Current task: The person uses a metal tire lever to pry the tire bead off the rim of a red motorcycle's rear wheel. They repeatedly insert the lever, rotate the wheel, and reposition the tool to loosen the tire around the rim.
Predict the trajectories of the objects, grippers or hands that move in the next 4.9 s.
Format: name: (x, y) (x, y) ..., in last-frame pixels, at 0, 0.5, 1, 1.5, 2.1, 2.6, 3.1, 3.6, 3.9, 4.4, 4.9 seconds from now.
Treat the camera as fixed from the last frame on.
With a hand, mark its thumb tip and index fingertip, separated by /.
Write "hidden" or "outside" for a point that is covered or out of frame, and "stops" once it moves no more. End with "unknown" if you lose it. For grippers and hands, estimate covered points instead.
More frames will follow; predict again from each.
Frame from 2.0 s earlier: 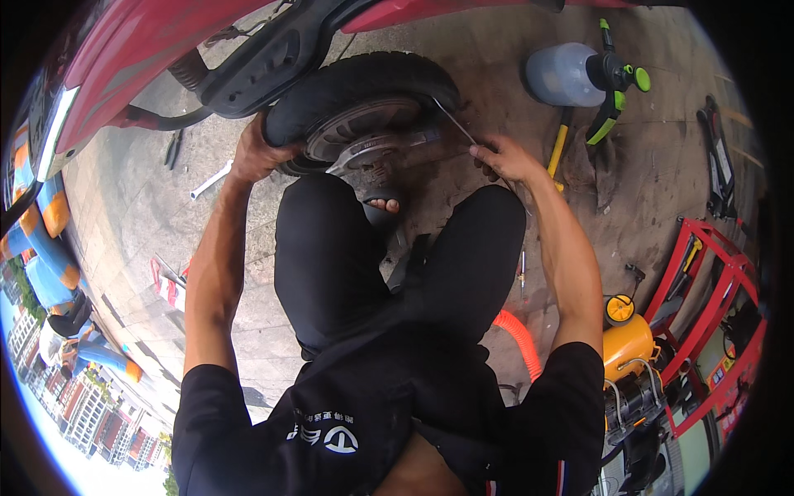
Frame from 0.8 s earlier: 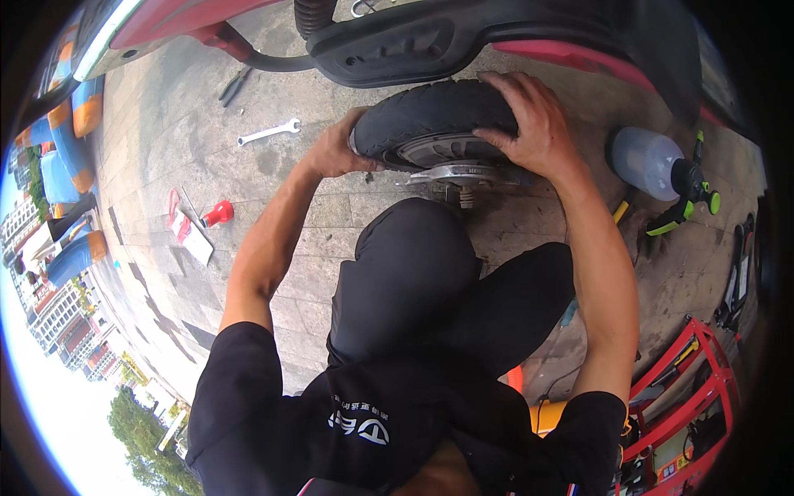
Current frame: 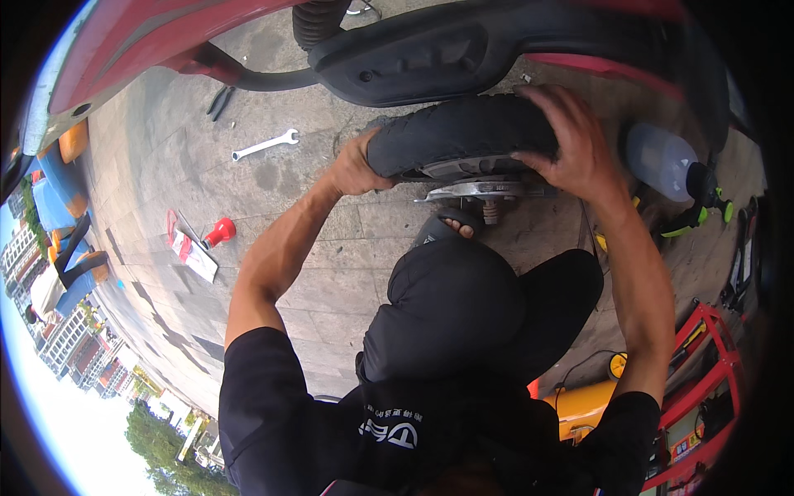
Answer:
motorcycle wheel with black tire: (464, 149) (466, 149) (469, 149) (468, 154) (470, 154) (475, 155) (467, 154) (479, 155) (479, 152) (503, 163) (509, 163)
long chrome tire lever: (583, 229) (583, 229) (583, 229) hidden hidden hidden hidden hidden hidden (596, 211) (602, 231)
left hand: (392, 185)/(396, 139) (396, 186)/(398, 143) (416, 182)/(400, 127) (433, 177)/(411, 127) (427, 167)/(404, 117) (429, 165)/(402, 117) (426, 165)/(401, 118) (464, 161)/(444, 103) (458, 163)/(438, 102) (518, 156)/(546, 83) (516, 146)/(533, 84)
right hand: (517, 154)/(520, 90) (523, 156)/(528, 92) (516, 157)/(526, 89) (488, 160)/(505, 99) (487, 155)/(502, 92) (489, 155)/(503, 96) (488, 158)/(502, 98) (507, 155)/(512, 94) (507, 159)/(509, 101) (565, 191)/(588, 158) (576, 225)/(577, 214)

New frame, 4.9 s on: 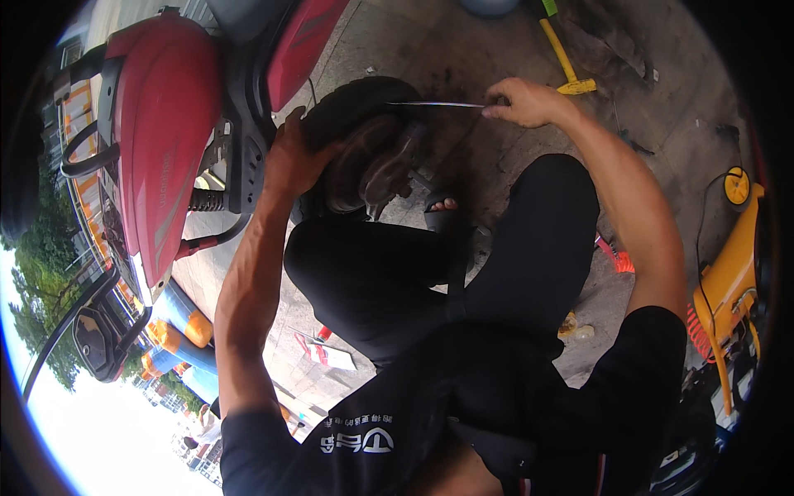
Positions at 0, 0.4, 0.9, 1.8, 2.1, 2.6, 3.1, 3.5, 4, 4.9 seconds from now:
long chrome tire lever: (449, 104) (449, 103) (455, 99) (457, 100) (451, 81) (467, 75) (473, 74) (474, 76) (474, 78) (493, 101)
dark flat tire lever: hidden hidden hidden hidden (545, 100) (545, 100) (547, 102) (532, 111) (435, 160) (400, 199)
left hand: (344, 142)/(312, 105) (419, 167)/(420, 158) (383, 153)/(378, 142) (398, 115)/(386, 71) (426, 108)/(390, 86) (409, 94)/(388, 81) (408, 96)/(390, 84) unknown
right hand: (485, 115)/(491, 103) (479, 117)/(485, 107) (472, 110)/(481, 103) (486, 113)/(484, 99) (484, 93)/(490, 82) (477, 174)/(481, 170) (563, 127)/(566, 117) (523, 139)/(535, 134) (424, 195)/(415, 196) (398, 226)/(390, 240)

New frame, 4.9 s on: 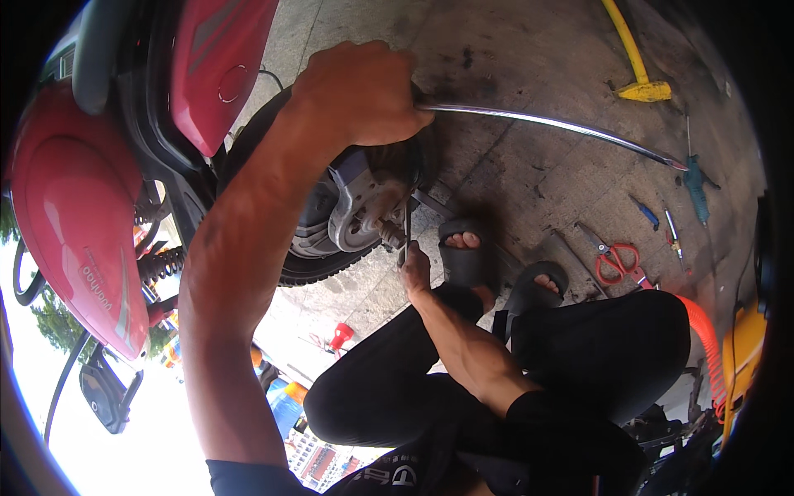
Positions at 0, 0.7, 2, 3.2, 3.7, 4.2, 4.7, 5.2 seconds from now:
motorcycle wheel with black tire: (329, 192) (331, 195) (338, 187) (283, 137) (334, 174) (337, 180) stops
long chrome tire lever: (546, 122) (560, 131) (559, 119) (537, 103) (543, 99) (544, 101) (532, 96) (538, 97)
dark flat tire lever: (408, 223) (387, 249) hidden (381, 253) hidden hidden hidden hidden
left hand: (412, 109)/(394, 76) (413, 116)/(396, 79) (424, 114)/(391, 87) (422, 92)/(407, 87) (422, 102)/(396, 89) (427, 109)/(391, 87) stops
right hand: (410, 243)/(400, 258) (388, 229)/(381, 234) (386, 238)/(378, 258) (390, 253)/(377, 277) (405, 232)/(398, 220) (411, 216)/(399, 224) (399, 221)/(389, 236) (401, 236)/(397, 238)

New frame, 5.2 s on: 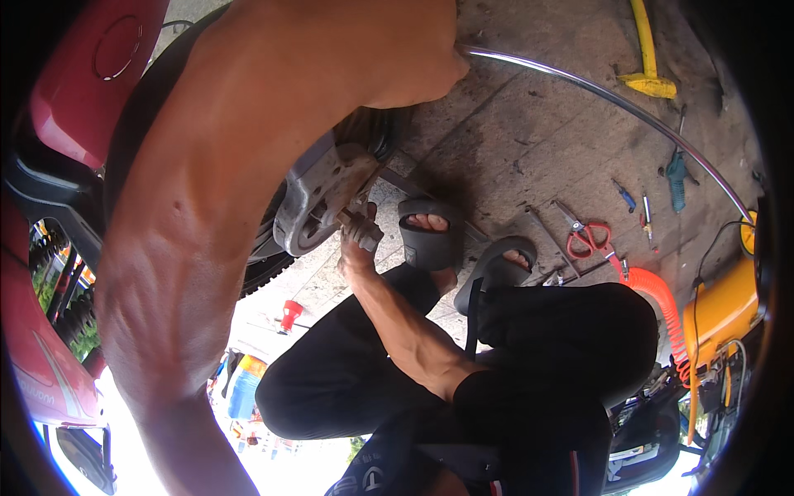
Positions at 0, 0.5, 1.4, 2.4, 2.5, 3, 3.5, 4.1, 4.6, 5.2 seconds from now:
motorcycle wheel with black tire: (285, 184) (289, 181) (295, 179) (280, 167) (275, 168) (277, 182) (287, 176) (262, 170) (267, 173) hidden
long chrome tire lever: (608, 94) (611, 122) (609, 126) (576, 121) (570, 125) (577, 119) (466, 43) hidden hidden hidden
dark flat tire lever: hidden (367, 198) (363, 193) (353, 197) (356, 193) (355, 171) (343, 165) (367, 164) (372, 165) (381, 157)
left hand: (438, 67)/(380, 41) (455, 77)/(395, 49) (447, 79)/(384, 45) (389, 60)/(366, 18) (383, 57)/(364, 17) (400, 56)/(374, 20) (401, 43)/(369, 19) (435, 33)/outside (464, 56)/(412, 6) unknown
right hand: (350, 210)/(346, 211) (370, 196)/(357, 203) (335, 215)/(318, 229) (345, 215)/(336, 224) (355, 211)/(341, 228) (360, 187)/(345, 208) (360, 190)/(344, 223) (372, 194)/(353, 211) (375, 194)/(350, 212) (392, 185)/(366, 194)

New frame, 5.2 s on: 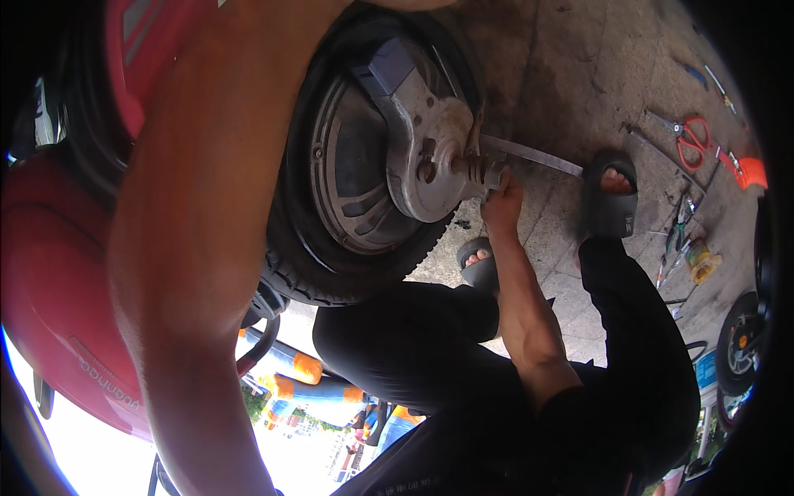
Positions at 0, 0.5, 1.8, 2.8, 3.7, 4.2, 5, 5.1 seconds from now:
motorcycle wheel with black tire: hidden hidden (378, 159) (374, 144) (373, 148) (380, 153) (383, 158) (394, 164)
dark flat tire lever: (479, 143) (478, 144) (542, 146) (546, 156) (464, 140) (469, 140) (486, 159) (488, 171)
right hand: (500, 165)/(480, 184) (485, 182)/(475, 203) (521, 199)/(518, 196) (611, 181)/(614, 177) (478, 169)/(462, 185) (480, 168)/(460, 178) (485, 192)/(466, 191) (484, 190)/(469, 187)

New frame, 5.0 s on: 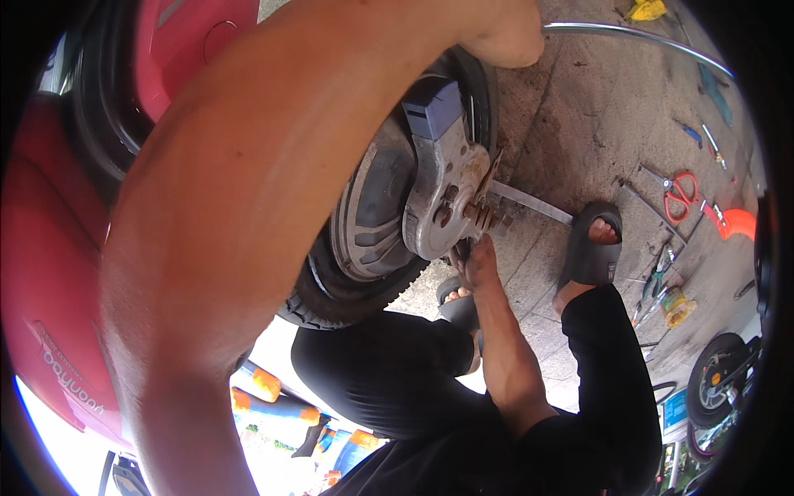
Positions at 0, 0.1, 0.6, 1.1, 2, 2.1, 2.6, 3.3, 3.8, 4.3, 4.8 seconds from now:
motorcycle wheel with black tire: (391, 186) (401, 194) (390, 190) (398, 190) (391, 190) (391, 187) (383, 175) (385, 176) (383, 179) (378, 175) (383, 181)
long chrome tire lever: (633, 35) (647, 53) (643, 41) (661, 63) (662, 51) (661, 54) hidden hidden hidden hidden (533, 16)
dark flat tire lever: (479, 198) (479, 210) (483, 190) (475, 185) (507, 153) (514, 158) (553, 220) (471, 225) (472, 219) (556, 202) (476, 189)
left hand: (527, 47)/(488, 39) (524, 48)/(486, 41) (525, 47)/(488, 38) (537, 57)/(488, 45) (528, 45)/(481, 33) (529, 46)/(486, 30) (515, 42)/(479, 27) (515, 41)/(475, 20) (522, 41)/(486, 21) (519, 40)/(468, 16) (499, 39)/(449, 20)
right hand: (474, 231)/(454, 228) (473, 229)/(457, 224) (484, 210)/(465, 224) (477, 208)/(457, 221) (543, 213)/(534, 211) (554, 223)/(546, 225) (584, 275)/(571, 277) (438, 291)/(427, 295) (442, 302)/(431, 292) (551, 298)/(547, 283) (496, 236)/(488, 241)

